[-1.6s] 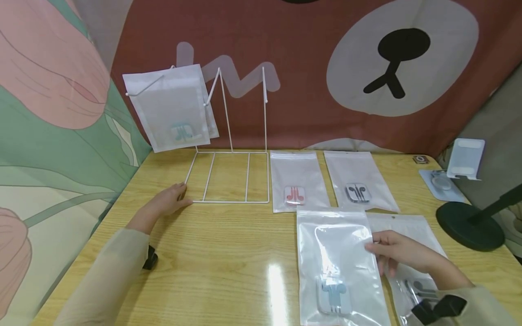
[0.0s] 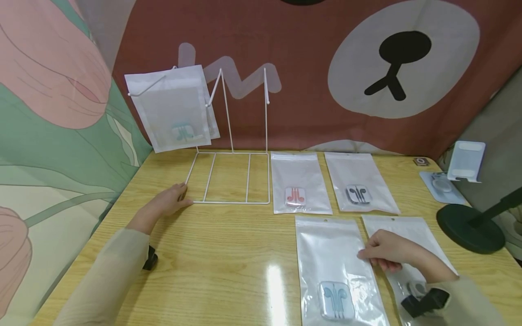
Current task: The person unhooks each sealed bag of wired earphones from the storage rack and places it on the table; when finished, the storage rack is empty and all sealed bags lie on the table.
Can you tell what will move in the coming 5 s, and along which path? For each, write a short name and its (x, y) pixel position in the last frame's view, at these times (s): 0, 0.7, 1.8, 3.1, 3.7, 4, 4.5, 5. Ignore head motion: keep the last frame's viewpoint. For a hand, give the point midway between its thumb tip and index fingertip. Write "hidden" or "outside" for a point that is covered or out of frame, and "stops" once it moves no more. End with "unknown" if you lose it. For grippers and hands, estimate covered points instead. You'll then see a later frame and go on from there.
sealed bag of mint green earphones: (170, 110) (170, 110) (170, 110) (171, 112) (170, 113) (169, 114) (164, 118) (167, 122)
right hand: (371, 260) (322, 203) (256, 204) stops

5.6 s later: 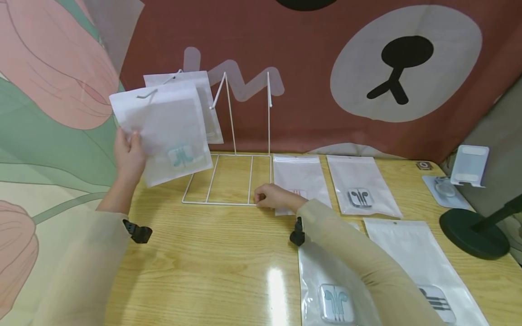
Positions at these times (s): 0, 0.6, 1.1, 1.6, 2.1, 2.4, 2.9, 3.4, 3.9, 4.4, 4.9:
sealed bag of mint green earphones: (165, 132) (157, 140) (150, 145) (199, 187) (219, 232) (220, 247) (222, 265) (231, 265) stops
left hand: (138, 126) (124, 134) (117, 140) (169, 175) (196, 211) (198, 223) (196, 245) (206, 244) (206, 240) (184, 183) (161, 123)

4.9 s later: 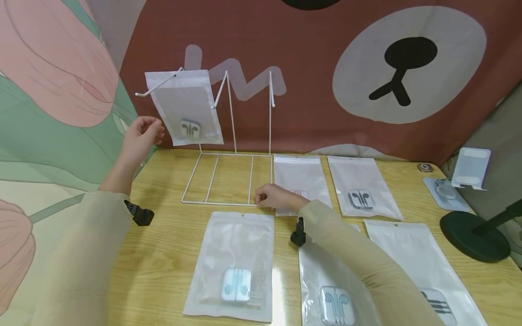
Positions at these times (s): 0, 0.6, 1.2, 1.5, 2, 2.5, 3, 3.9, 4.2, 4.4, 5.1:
sealed bag of dark gray earphones: (187, 108) (185, 108) (186, 108) (189, 106) (179, 111) (182, 116) (180, 121) (164, 139) (160, 141) (156, 140) (159, 194)
left hand: (162, 121) (157, 102) (155, 97) (156, 101) (165, 105) (155, 101) (149, 104) (133, 122) (126, 125) (123, 127) (131, 172)

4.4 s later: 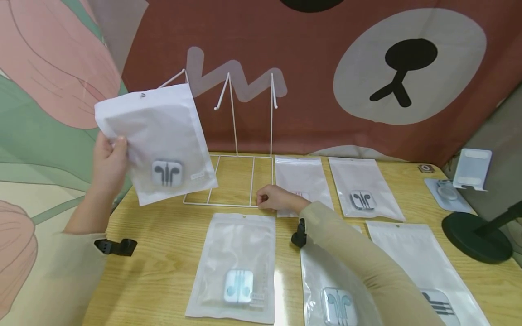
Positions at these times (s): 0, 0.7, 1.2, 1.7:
sealed bag of dark gray earphones: (160, 142) (162, 196) (161, 235) (162, 251)
left hand: (126, 128) (135, 173) (141, 206) (149, 225)

